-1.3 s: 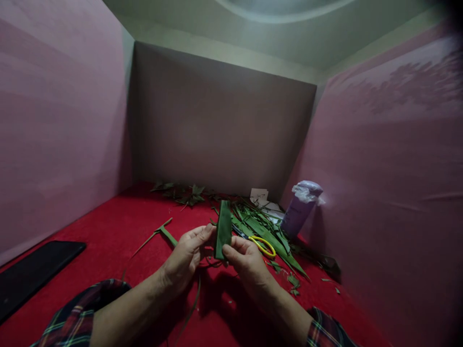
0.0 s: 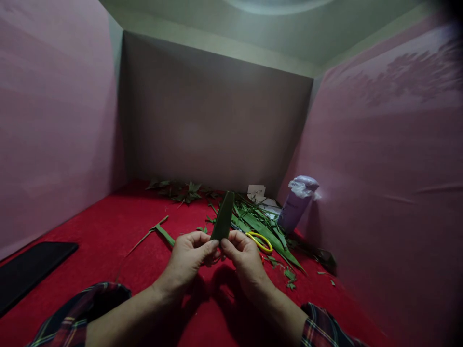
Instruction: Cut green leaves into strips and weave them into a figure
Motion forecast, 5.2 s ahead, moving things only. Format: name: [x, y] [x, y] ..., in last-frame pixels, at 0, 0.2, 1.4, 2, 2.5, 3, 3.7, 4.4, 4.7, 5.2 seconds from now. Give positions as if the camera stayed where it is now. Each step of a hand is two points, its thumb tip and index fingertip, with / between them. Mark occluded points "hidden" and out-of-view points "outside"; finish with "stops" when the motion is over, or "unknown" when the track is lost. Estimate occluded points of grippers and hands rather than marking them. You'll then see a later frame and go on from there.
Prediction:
scissors with red and yellow handles: [253, 239] [253, 239] [253, 239] [246, 238] [249, 234] [243, 252] [245, 256] [243, 255] [239, 257] [240, 259]
wide green leaf strip: [223, 218] [223, 219] [212, 249] [203, 249] [200, 249] [193, 238] stops
left hand: [224, 241]/[217, 250] [224, 242]/[218, 251] [219, 245]/[216, 245] [211, 235]/[207, 239] [185, 260]/[185, 232] [200, 230]/[200, 222] [205, 228]/[203, 217] [207, 233]/[204, 226] [204, 231]/[201, 227] [204, 233]/[201, 229]
right hand: [222, 239]/[223, 242] [221, 239]/[224, 243] [224, 241]/[226, 239] [257, 243]/[254, 239] [254, 244]/[253, 229] [259, 248]/[227, 253] [254, 240]/[222, 258] [256, 243]/[220, 255] [264, 245]/[221, 257] [262, 250]/[226, 261]

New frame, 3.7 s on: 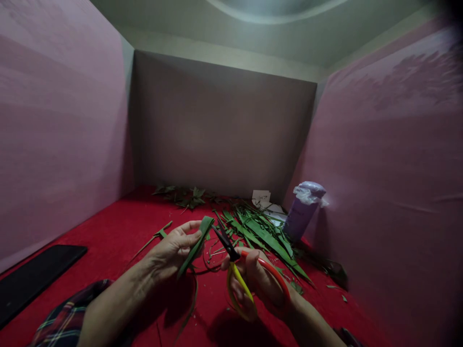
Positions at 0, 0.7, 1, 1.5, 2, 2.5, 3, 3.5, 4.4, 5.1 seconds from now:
scissors with red and yellow handles: [242, 266] [240, 266] [235, 268] [236, 270] [233, 272] [233, 275] [246, 250] [248, 251] [251, 256] [251, 256]
wide green leaf strip: [196, 246] [198, 247] [196, 245] [196, 246] [195, 246] [196, 248] [193, 247] [201, 254] [208, 257] [199, 242]
left hand: [206, 235]/[205, 224] [207, 240]/[205, 233] [205, 238]/[202, 234] [204, 241]/[202, 236] [203, 243]/[201, 236] [204, 245]/[202, 239] [204, 239]/[198, 235] [209, 240]/[204, 242] [213, 243]/[213, 244] [203, 227]/[198, 237]
right hand: [254, 249]/[223, 267] [255, 253]/[220, 263] [263, 255]/[220, 266] [261, 261]/[225, 270] [258, 264]/[223, 271] [242, 269]/[225, 276] [243, 250]/[246, 248] [241, 246]/[237, 249] [217, 245]/[216, 255] [229, 237]/[233, 248]

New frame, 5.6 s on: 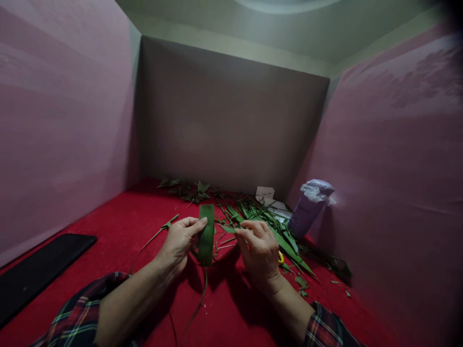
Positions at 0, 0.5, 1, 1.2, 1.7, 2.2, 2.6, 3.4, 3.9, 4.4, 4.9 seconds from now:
wide green leaf strip: [206, 235] [217, 250] [222, 249] [226, 237] [232, 246] [226, 244] [221, 249] [220, 247] [221, 247] [222, 245] [219, 242]
wide green leaf strip: [229, 229] [224, 241] [217, 257] stops
left hand: [211, 218]/[204, 228] [222, 234]/[212, 239] [226, 239]/[217, 242] [228, 239]/[221, 240] [221, 241]/[231, 246] [220, 225]/[222, 236] [222, 232]/[217, 239] stops
right hand: [239, 235]/[235, 236] [223, 243]/[225, 251] [228, 239]/[232, 251] [230, 239]/[232, 247] [238, 247]/[235, 238] [235, 250]/[225, 246] [236, 245]/[227, 240] [223, 247]/[227, 256] stops

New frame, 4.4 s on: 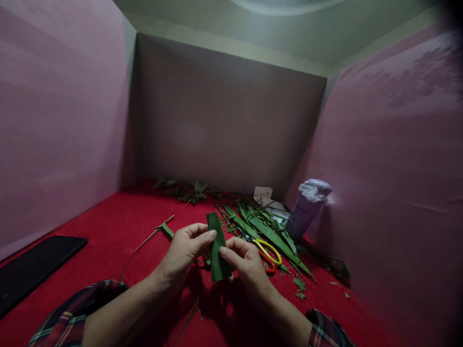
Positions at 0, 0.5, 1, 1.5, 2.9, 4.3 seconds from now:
left hand: [218, 233]/[216, 237] [218, 236]/[216, 239] [218, 238]/[216, 240] [217, 232]/[222, 224] [222, 243]/[226, 247] [213, 248]/[210, 250]
right hand: [220, 247]/[223, 257] [219, 247]/[222, 257] [218, 250]/[222, 259] [226, 250]/[225, 256] [236, 232]/[224, 253] [234, 241]/[238, 246]

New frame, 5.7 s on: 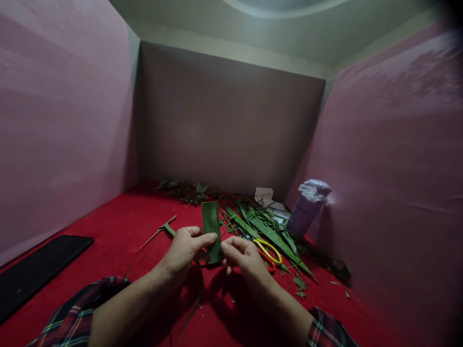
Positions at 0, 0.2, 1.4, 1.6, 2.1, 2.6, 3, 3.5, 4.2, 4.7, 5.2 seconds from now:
scissors with red and yellow handles: [263, 250] [264, 250] [267, 255] [271, 248] [281, 225] [233, 255] [233, 266] stops
wide green leaf strip: [212, 231] [209, 230] [203, 229] [204, 228] [203, 229] [198, 219] [199, 218] [201, 221] stops
left hand: [219, 234]/[216, 240] [217, 232]/[214, 239] [212, 230]/[202, 235] [211, 229]/[201, 236] [211, 230]/[201, 237] [206, 222]/[199, 231] [208, 221]/[204, 229] [210, 223]/[208, 231] stops
right hand: [225, 240]/[224, 251] [244, 241]/[244, 249] [271, 261]/[267, 253] [280, 253]/[272, 241] [272, 229]/[272, 220] [227, 260]/[229, 261] [221, 278]/[229, 271] [221, 280]/[227, 273] stops

